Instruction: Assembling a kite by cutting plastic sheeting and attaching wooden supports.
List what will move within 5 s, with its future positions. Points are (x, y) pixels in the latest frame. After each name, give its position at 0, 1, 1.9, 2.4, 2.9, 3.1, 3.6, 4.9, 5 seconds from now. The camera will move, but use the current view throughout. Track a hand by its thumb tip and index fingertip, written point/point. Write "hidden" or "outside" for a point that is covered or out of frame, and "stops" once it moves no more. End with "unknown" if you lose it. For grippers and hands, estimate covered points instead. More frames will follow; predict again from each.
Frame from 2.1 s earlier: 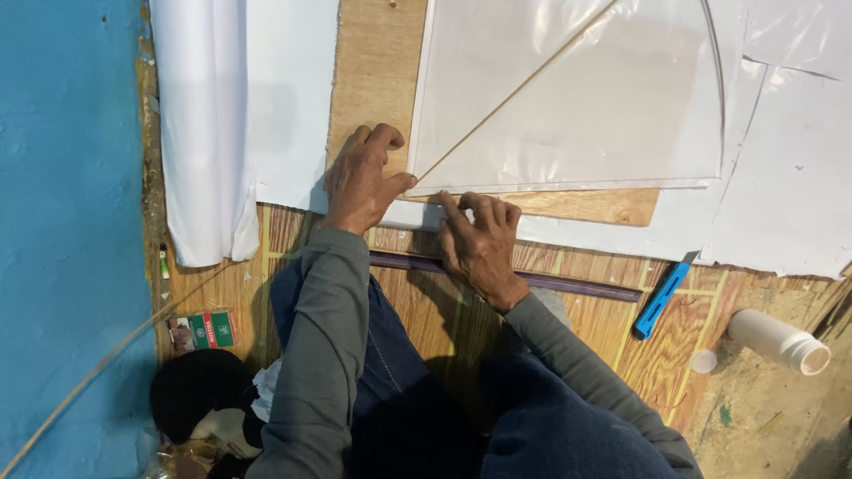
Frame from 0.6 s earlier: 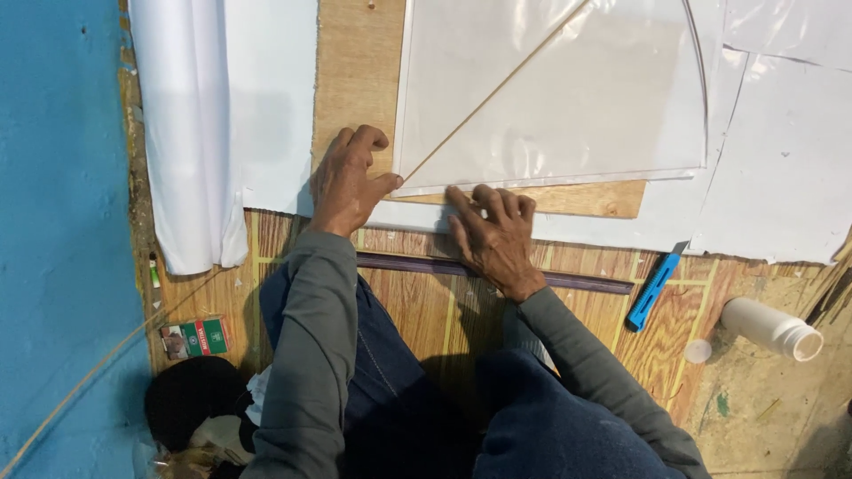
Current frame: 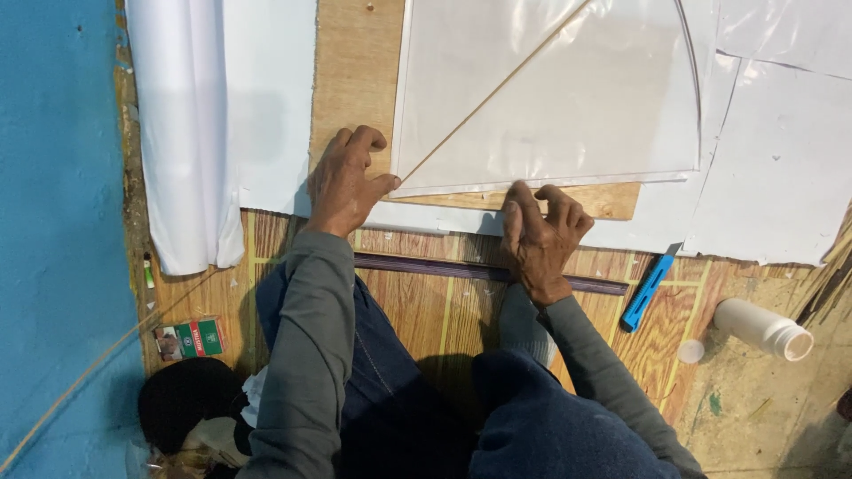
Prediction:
translucent plastic kite with wooden spars: (546, 82) (547, 84) (546, 89) (549, 89) (544, 87) (548, 88) (547, 89) (554, 57) (556, 53)
left hand: (392, 180)/(382, 148) (394, 181)/(382, 148) (389, 168)/(379, 149) (385, 167)/(377, 150) (385, 163)/(377, 149) (386, 164)/(378, 150) (387, 166)/(378, 150) (389, 154)/(379, 140) (405, 168)/(397, 139)
right hand: (511, 201)/(515, 179) (476, 209)/(474, 184) (491, 255)/(475, 235) (495, 243)/(489, 216) (485, 211)/(500, 198) (472, 202)/(491, 192) (492, 191)/(496, 187) (599, 325)/(617, 290) (634, 301)/(650, 277)

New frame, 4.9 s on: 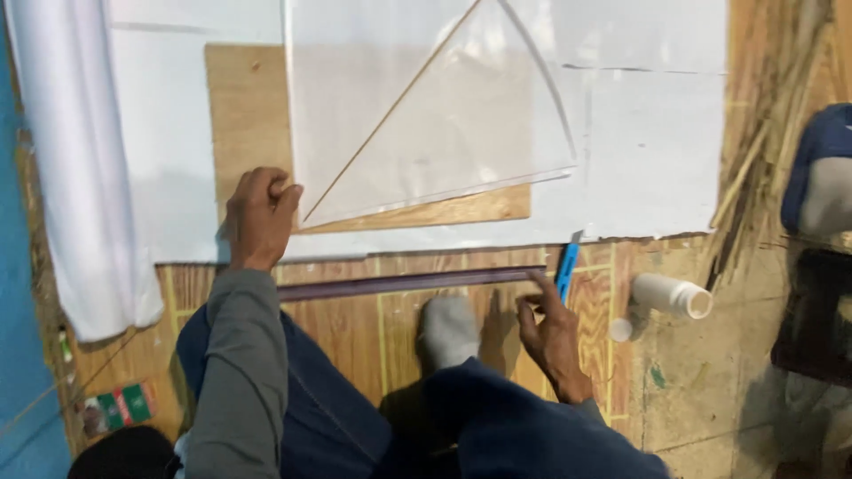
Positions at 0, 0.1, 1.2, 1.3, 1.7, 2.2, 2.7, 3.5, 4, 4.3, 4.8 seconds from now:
translucent plastic kite with wooden spars: (423, 87) (420, 83) (386, 95) (378, 98) (371, 102) (373, 99) (372, 99) (367, 103) stops
left hand: (298, 191)/(286, 181) (313, 200)/(299, 175) (439, 211)/(445, 168) (451, 199)/(464, 166) (455, 186)/(466, 174) (460, 180)/(462, 177) (457, 180)/(454, 180) (451, 179)/(447, 180) (450, 183)/(443, 175) (435, 178)/(429, 182) (426, 178)/(419, 180)
right hand: (521, 307)/(528, 272) (544, 278)/(552, 254) (537, 170)/(534, 153) (533, 167)/(533, 150) (521, 186)/(527, 155) (505, 185)/(529, 146) (509, 179)/(519, 149) (506, 174)/(542, 130) (513, 160)/(550, 124) (516, 156)/(552, 127) (510, 160)/(551, 131)

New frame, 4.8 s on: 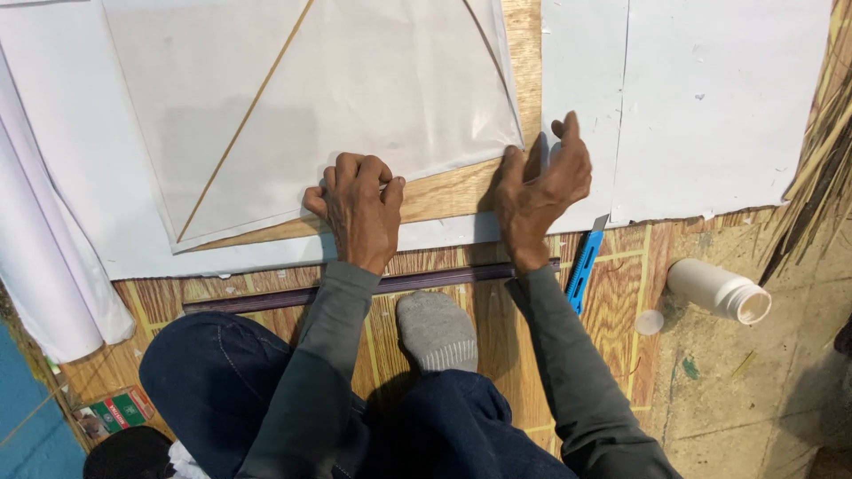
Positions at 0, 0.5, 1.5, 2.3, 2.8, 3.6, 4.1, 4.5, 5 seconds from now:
translucent plastic kite with wooden spars: (309, 87) (310, 88) (330, 90) (324, 92) (332, 93) (326, 95) (325, 96) (326, 94) (337, 87)
left hand: (400, 175)/(388, 181) (399, 175)/(388, 181) (380, 184)/(375, 185) (376, 180)/(369, 186) (353, 206)/(340, 194) (322, 196)/(328, 193) (320, 196)/(317, 183) (319, 193)/(330, 190) (265, 189)/(261, 183)
right hand: (514, 148)/(572, 112) (507, 138)/(577, 114) (414, 228)/(402, 192) (488, 179)/(511, 126) (499, 172)/(525, 119) (412, 220)/(418, 163) (336, 260)/(341, 200) (471, 171)/(511, 118) (467, 217)/(488, 166)

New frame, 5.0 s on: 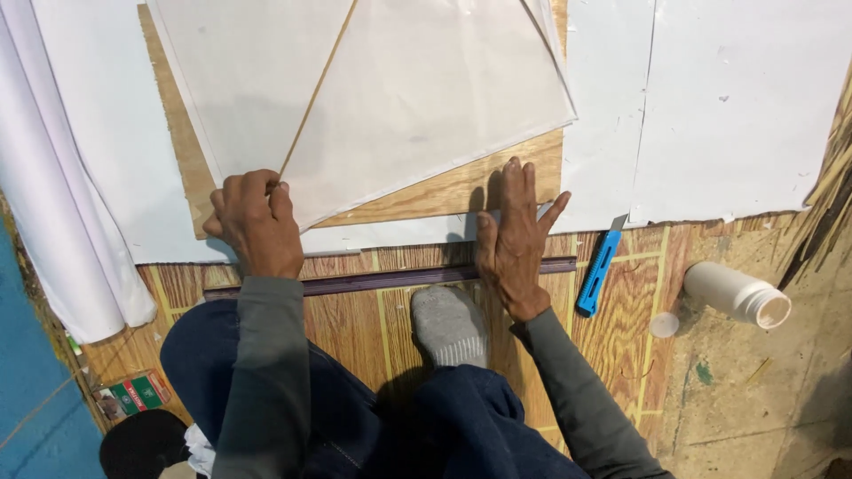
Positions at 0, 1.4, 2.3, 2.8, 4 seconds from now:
translucent plastic kite with wooden spars: (357, 82) (367, 71) (367, 80) (366, 77) (384, 77)
left hand: (283, 182)/(280, 177) (354, 202)/(345, 210) (346, 197)/(340, 217) (343, 194)/(336, 203) (390, 206)/(376, 178)
right hand: (483, 215)/(506, 165) (400, 229)/(385, 190) (434, 198)/(430, 147) (356, 260)/(354, 201) (417, 228)/(419, 178)

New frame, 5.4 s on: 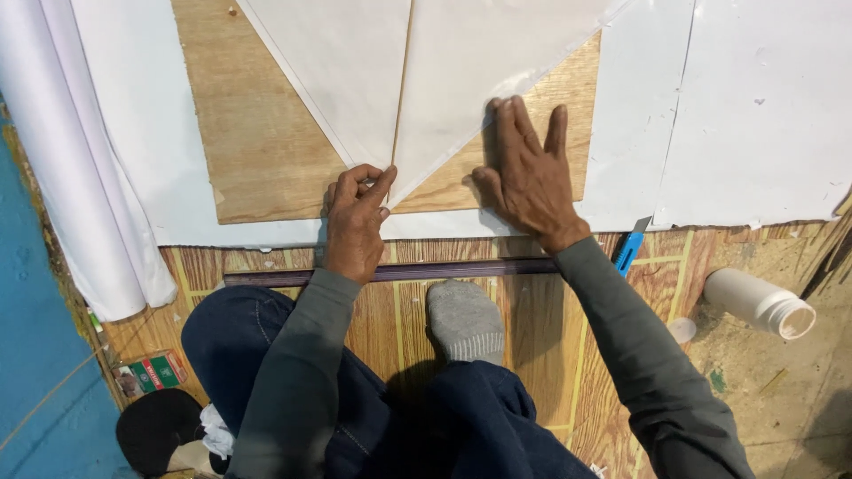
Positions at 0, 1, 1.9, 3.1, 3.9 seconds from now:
translucent plastic kite with wooden spars: (413, 64) (413, 68) (414, 61) (410, 63) (376, 70)
left hand: (391, 203)/(399, 166) (377, 215)/(396, 173) (375, 217)/(396, 175) (388, 180)/(385, 153) (340, 170)/(271, 138)
right hand: (475, 170)/(498, 104) (504, 78)/(607, 12) (530, 48)/outside (515, 107)/(583, 64) (350, 171)/(382, 111)

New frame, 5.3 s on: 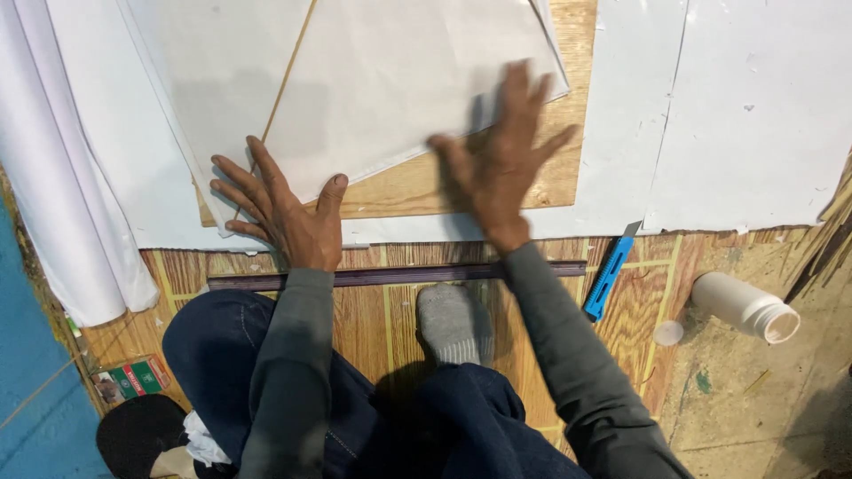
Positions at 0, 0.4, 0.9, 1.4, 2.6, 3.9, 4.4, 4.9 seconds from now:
translucent plastic kite with wooden spars: (333, 77) (330, 77) (337, 75) (335, 75) (330, 60) (329, 13) (337, 9) (334, 4)
left hand: (339, 178)/(252, 142) (339, 177)/(255, 141) (338, 178)/(260, 141) (324, 183)/(251, 147) (273, 206)/(189, 212) (287, 258)/(252, 241) (271, 250)/(254, 242) (282, 237)/(282, 242)
right hand: (429, 135)/(513, 70) (524, 91)/(638, 37) (593, 41)/outside (526, 7)/outside (409, 179)/(463, 123) (442, 249)/(468, 199) (441, 254)/(454, 211) (427, 260)/(441, 216)

